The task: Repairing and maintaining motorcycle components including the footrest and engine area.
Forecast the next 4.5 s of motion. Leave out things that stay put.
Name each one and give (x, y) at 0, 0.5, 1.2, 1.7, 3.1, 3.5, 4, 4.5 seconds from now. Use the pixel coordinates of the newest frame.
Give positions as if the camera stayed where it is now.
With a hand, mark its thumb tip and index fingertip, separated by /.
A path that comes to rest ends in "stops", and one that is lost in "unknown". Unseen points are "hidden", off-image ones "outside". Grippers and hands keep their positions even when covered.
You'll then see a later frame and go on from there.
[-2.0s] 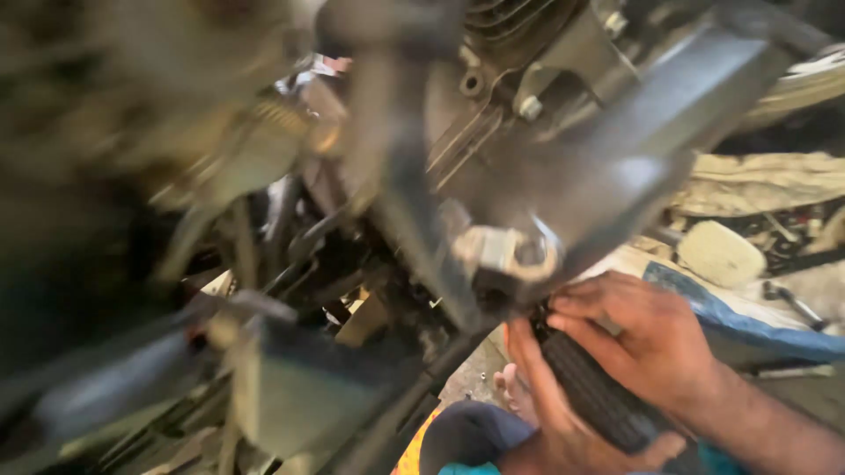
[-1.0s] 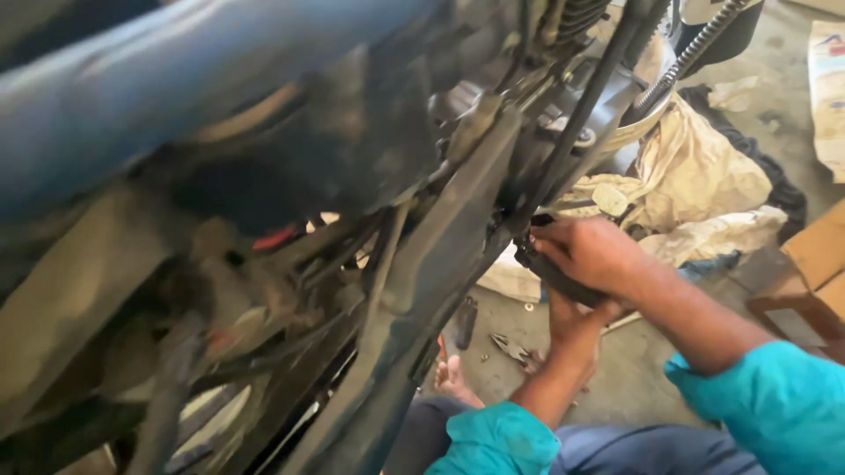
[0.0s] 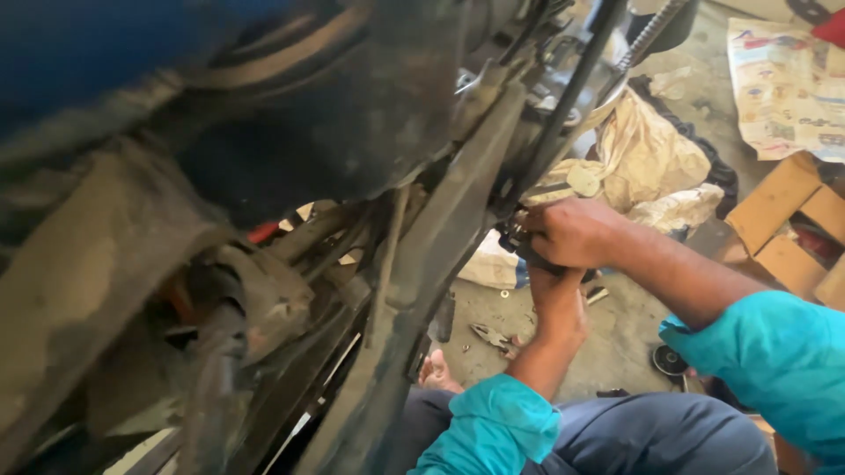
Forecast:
black ribbed rubber footrest: (539, 255) (539, 246) (549, 249) (559, 255) (565, 260) (555, 261) (558, 265) (563, 269)
combination pliers with worn handles: (506, 344) (506, 344) (506, 344) (506, 344) (640, 235) (622, 232) (587, 241) (588, 239)
left hand: (585, 251)/(555, 231) (587, 248)/(573, 238) (588, 254)/(574, 237) (580, 261)/(572, 238) (582, 268)/(582, 258) (575, 267)/(576, 259) (580, 273)/(579, 256) (571, 274)/(581, 265)
right hand: (538, 238)/(532, 229) (540, 256)/(527, 222) (555, 272)/(539, 226) (564, 257)/(548, 224) (672, 286)/(638, 210) (659, 257)/(616, 198) (618, 259)/(595, 224) (625, 267)/(595, 230)

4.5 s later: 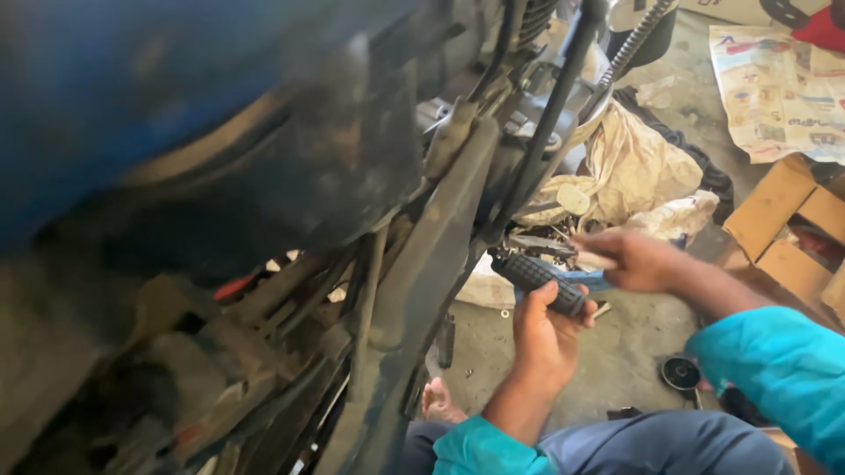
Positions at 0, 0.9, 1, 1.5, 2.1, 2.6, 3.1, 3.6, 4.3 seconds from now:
combination pliers with worn handles: (570, 248) (587, 238) (586, 241) (576, 244) (563, 239) (565, 237) (567, 249) (568, 248) (594, 239)
left hand: (549, 287)/(560, 276) (565, 279)/(564, 265) (564, 277)/(565, 265) (568, 276)/(571, 262) (566, 276)/(572, 270) (567, 277)/(570, 269) (559, 282)/(550, 255) (556, 287)/(552, 260) (548, 286)/(549, 271)
right hand: (609, 273)/(574, 238) (623, 265)/(593, 230) (628, 268)/(577, 222) (615, 264)/(557, 225) (619, 257)/(567, 209) (601, 250)/(561, 226) (630, 283)/(558, 237) (639, 284)/(560, 231) (616, 264)/(590, 211)

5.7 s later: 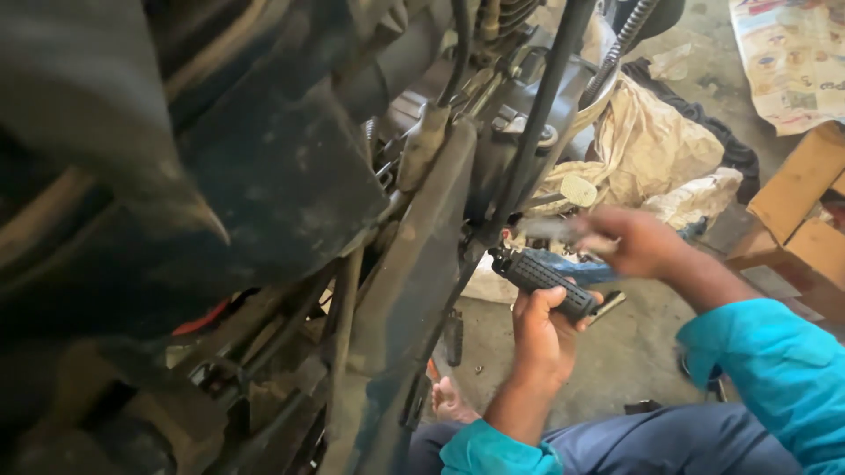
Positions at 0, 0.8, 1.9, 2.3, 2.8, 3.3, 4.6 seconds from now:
black ribbed rubber footrest: (544, 282) (547, 257) (591, 187) (611, 186) (581, 153) (575, 151) (574, 159)
combination pliers with worn handles: (578, 234) (569, 261) (561, 274) (587, 233) (575, 234) (567, 237) (577, 218)
left hand: (556, 291)/(559, 275) (586, 294)/(514, 268) (584, 262)/(585, 257) (609, 260)/(586, 263) (629, 274)/(592, 274) (623, 259)/(593, 266) (607, 262)/(584, 272)
right hand: (587, 263)/(572, 233) (575, 305)/(561, 262) (567, 296)/(559, 263) (599, 257)/(587, 213) (601, 259)/(576, 227) (589, 261)/(567, 230) (589, 246)/(570, 222)

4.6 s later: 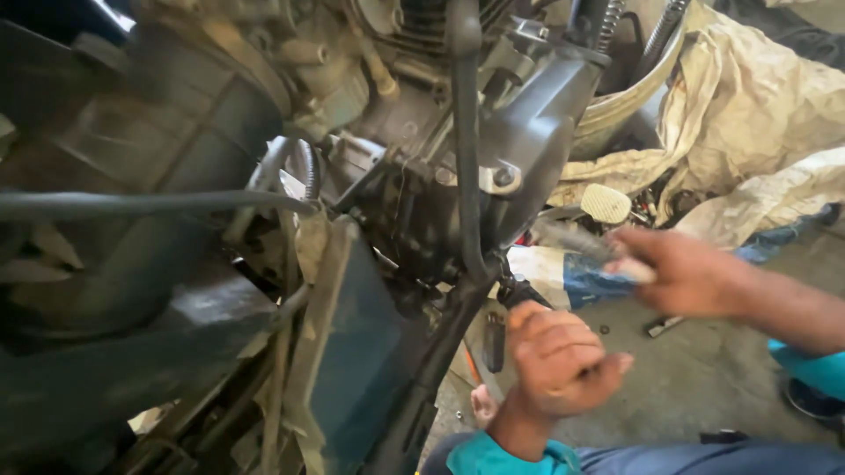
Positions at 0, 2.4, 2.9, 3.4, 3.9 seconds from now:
black ribbed rubber footrest: (531, 303) (368, 371) (368, 371) (368, 371) (389, 400)
combination pliers with worn handles: (607, 255) hidden hidden outside (690, 180)

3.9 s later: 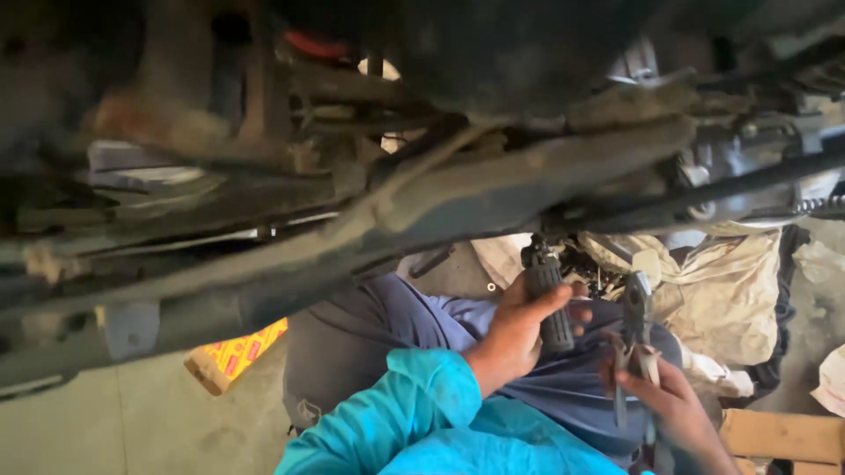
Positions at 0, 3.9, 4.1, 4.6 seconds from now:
black ribbed rubber footrest: (548, 297) hidden (497, 338) (483, 335)
combination pliers with worn handles: (636, 346) hidden (556, 330) (555, 344)
left hand: (560, 287)/(561, 272) (465, 345)/(566, 300) (472, 359)/(464, 303) (509, 342)/(486, 305)
right hand: (619, 374)/(609, 367) (557, 404)/(539, 387) (553, 380)/(557, 321) (549, 386)/(542, 361)

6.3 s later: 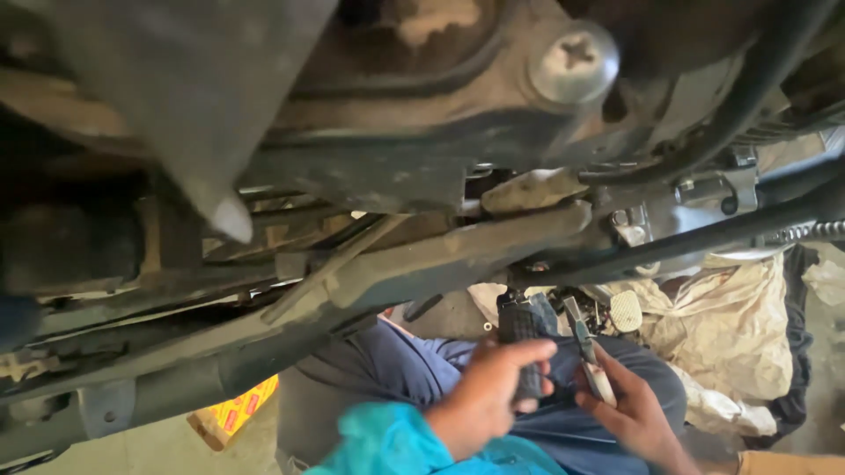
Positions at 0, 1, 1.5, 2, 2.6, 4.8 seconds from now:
black ribbed rubber footrest: (520, 343) (565, 316) (527, 277) (496, 276) (495, 244) (490, 288)
combination pliers with worn handles: (589, 359) (592, 355) (576, 331) (537, 345) (512, 319) (502, 330)
left hand: (547, 345)/(540, 342) (561, 360)/(550, 279) (526, 299)/(501, 246) (492, 303)/(472, 247) (491, 269)/(468, 216) (494, 318)/(478, 309)
right hand: (586, 398)/(587, 342) (587, 386)/(589, 345) (587, 362)/(581, 333) (559, 387)/(545, 347) (530, 360)/(520, 317) (520, 352)/(504, 323)

